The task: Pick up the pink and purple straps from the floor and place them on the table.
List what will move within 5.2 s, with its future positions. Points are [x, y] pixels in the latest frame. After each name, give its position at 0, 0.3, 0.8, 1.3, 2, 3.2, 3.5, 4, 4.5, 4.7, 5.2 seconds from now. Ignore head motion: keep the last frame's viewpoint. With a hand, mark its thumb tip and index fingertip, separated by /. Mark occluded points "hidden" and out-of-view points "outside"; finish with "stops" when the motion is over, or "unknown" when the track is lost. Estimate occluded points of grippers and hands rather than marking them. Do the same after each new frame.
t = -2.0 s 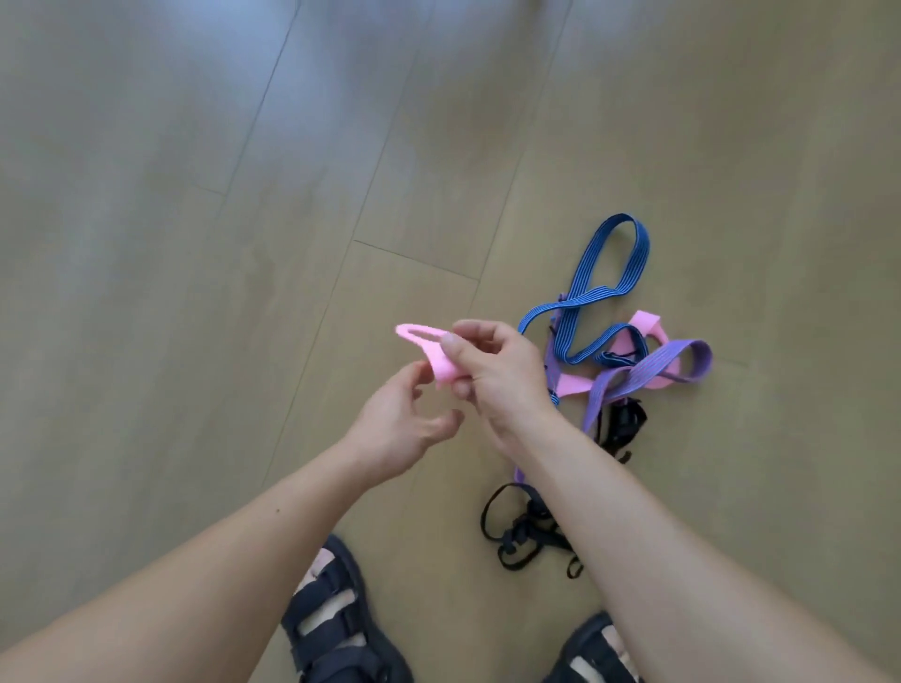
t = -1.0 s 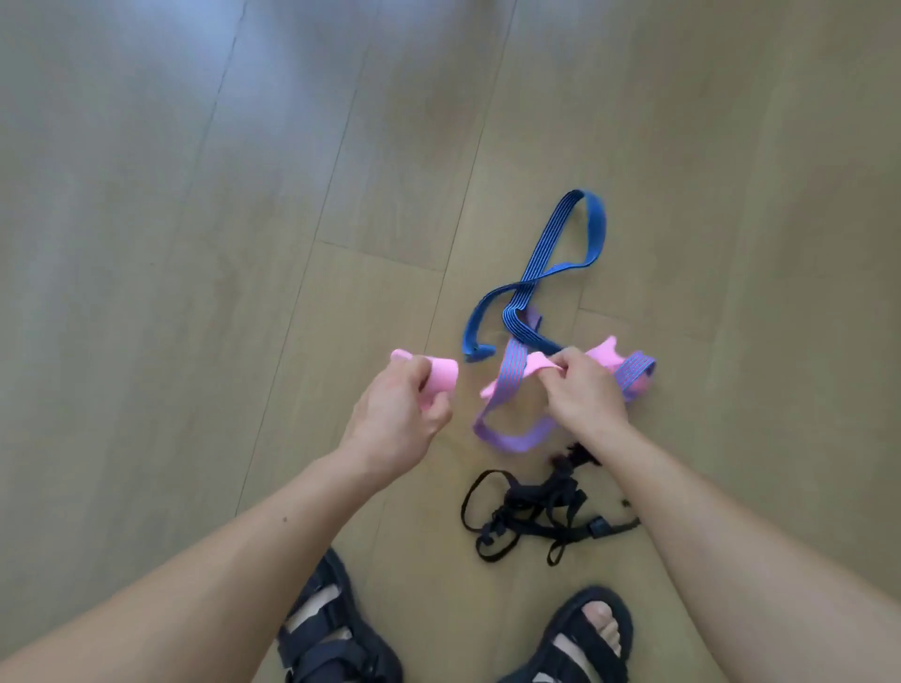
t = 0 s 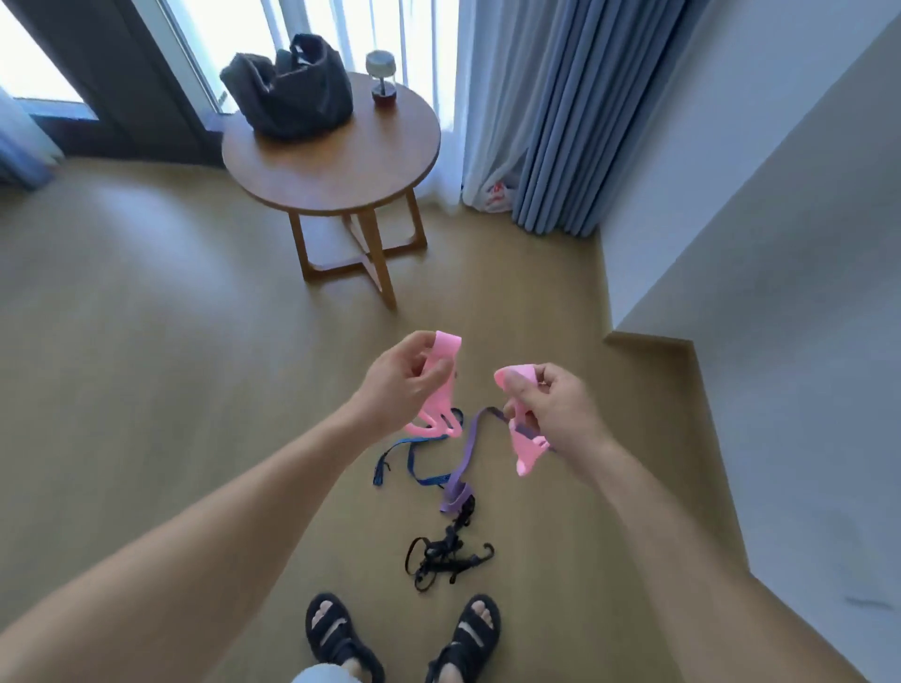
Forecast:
pink silicone strap: [439, 387] [482, 359] [537, 457] outside hidden hidden hidden hidden hidden hidden hidden
pink silicone strap: [522, 411] [582, 377] [671, 586] outside hidden hidden hidden hidden hidden hidden hidden
left hand: [447, 362]/[453, 353] [486, 359]/[495, 308] [597, 450]/[644, 374] [745, 646]/[780, 680] unknown
right hand: [507, 375]/[507, 381] [586, 384]/[576, 363] [673, 442]/[651, 406] outside unknown

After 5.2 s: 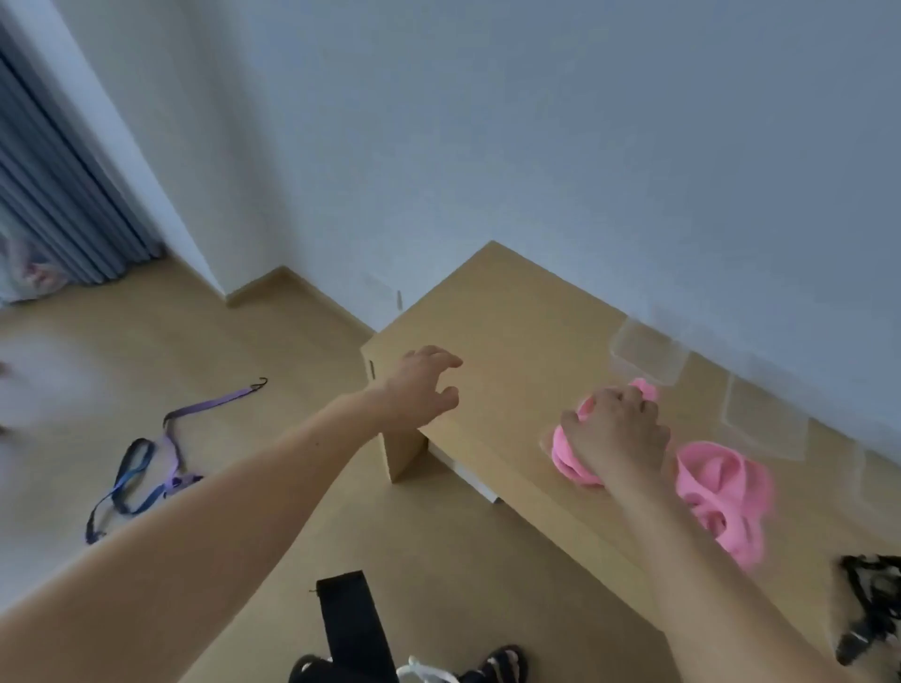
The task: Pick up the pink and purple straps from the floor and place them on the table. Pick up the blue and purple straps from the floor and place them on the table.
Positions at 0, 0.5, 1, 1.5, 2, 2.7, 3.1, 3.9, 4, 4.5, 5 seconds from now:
blue striped strap: [127, 482] [127, 482] [127, 482] [127, 482] [127, 482] [127, 482] [103, 489] [63, 470] [56, 460] [7, 422] [31, 436]
left hand: [454, 388]/[458, 358] outside outside outside [104, 500]/[103, 501] [116, 511]/[112, 511] [110, 520]/[104, 517] [75, 487]/[77, 486] [58, 479]/[61, 478] outside [22, 434]/[23, 429]
right hand: [571, 411]/[597, 402] [122, 431]/[149, 394] outside outside [146, 475]/[149, 469] [156, 500]/[155, 495] [145, 505]/[149, 499] [71, 472]/[63, 471] [73, 459]/[68, 457] [21, 441]/[25, 433] [30, 453]/[38, 447]

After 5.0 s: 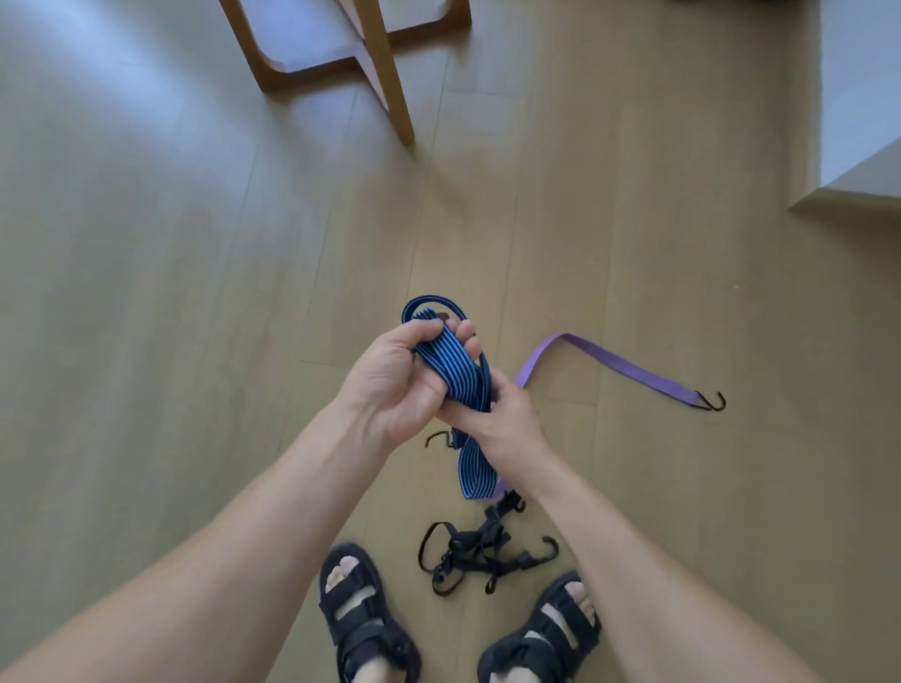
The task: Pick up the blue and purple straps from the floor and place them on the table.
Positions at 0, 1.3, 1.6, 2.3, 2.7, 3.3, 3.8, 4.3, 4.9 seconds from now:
blue striped strap: [458, 380] [426, 397] [532, 276] hidden hidden hidden hidden hidden hidden
purple hooked strap: [556, 339] [528, 380] [658, 385] hidden hidden hidden hidden hidden hidden
left hand: [444, 325]/[455, 323] [447, 401]/[446, 399] [574, 284]/[558, 289] unknown
right hand: [428, 404]/[444, 383] [495, 390]/[506, 389] [663, 365]/[671, 382] unknown

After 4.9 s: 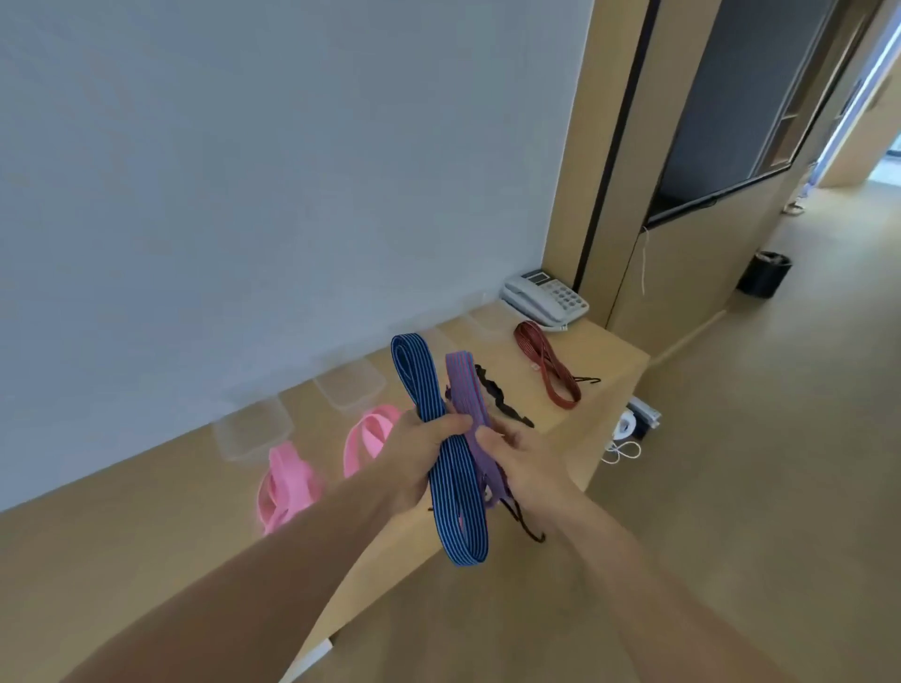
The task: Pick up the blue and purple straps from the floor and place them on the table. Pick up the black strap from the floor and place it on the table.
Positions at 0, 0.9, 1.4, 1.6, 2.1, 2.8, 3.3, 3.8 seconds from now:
blue striped strap: [445, 451] [548, 332] [549, 332] [555, 330] [568, 328] [572, 348] hidden hidden
purple hooked strap: [474, 423] [571, 331] [558, 349] [553, 344] [568, 341] hidden hidden hidden
left hand: [470, 426]/[461, 427] [545, 329]/[552, 327] [531, 352]/[535, 355] [530, 348]/[533, 357] [535, 348]/[513, 355] [396, 576]/[341, 585] outside unknown
right hand: [479, 427]/[464, 421] [568, 317]/[564, 318] [550, 336]/[552, 345] [545, 329]/[549, 337] [547, 322]/[542, 319] [423, 513]/[417, 506] outside unknown

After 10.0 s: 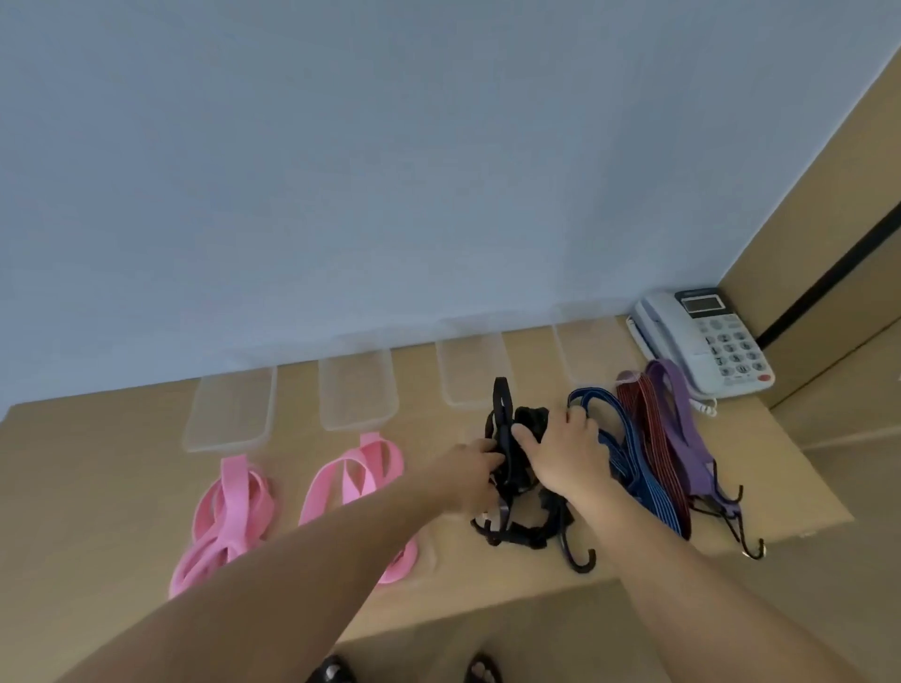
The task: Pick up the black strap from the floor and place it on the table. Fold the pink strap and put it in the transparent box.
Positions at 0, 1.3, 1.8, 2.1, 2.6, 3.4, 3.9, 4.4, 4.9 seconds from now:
pink silicone strap: [228, 524] [228, 524] [231, 533] [178, 540] [105, 505] [69, 498] [32, 500] [52, 496] [62, 493]
black hooked strap: [514, 453] [454, 473] stops
left hand: [494, 485]/[504, 460] [109, 549]/[126, 503] [112, 569]/[136, 523] [131, 514]/[145, 470] [1, 420]/[55, 405] outside/[16, 429] outside outside outside/[26, 414]
right hand: [517, 421]/[555, 402] [181, 544]/[200, 526] [215, 548]/[234, 523] [156, 475]/[162, 469] [88, 428]/[64, 412] [37, 360]/[20, 339] outside outside [17, 401]/outside

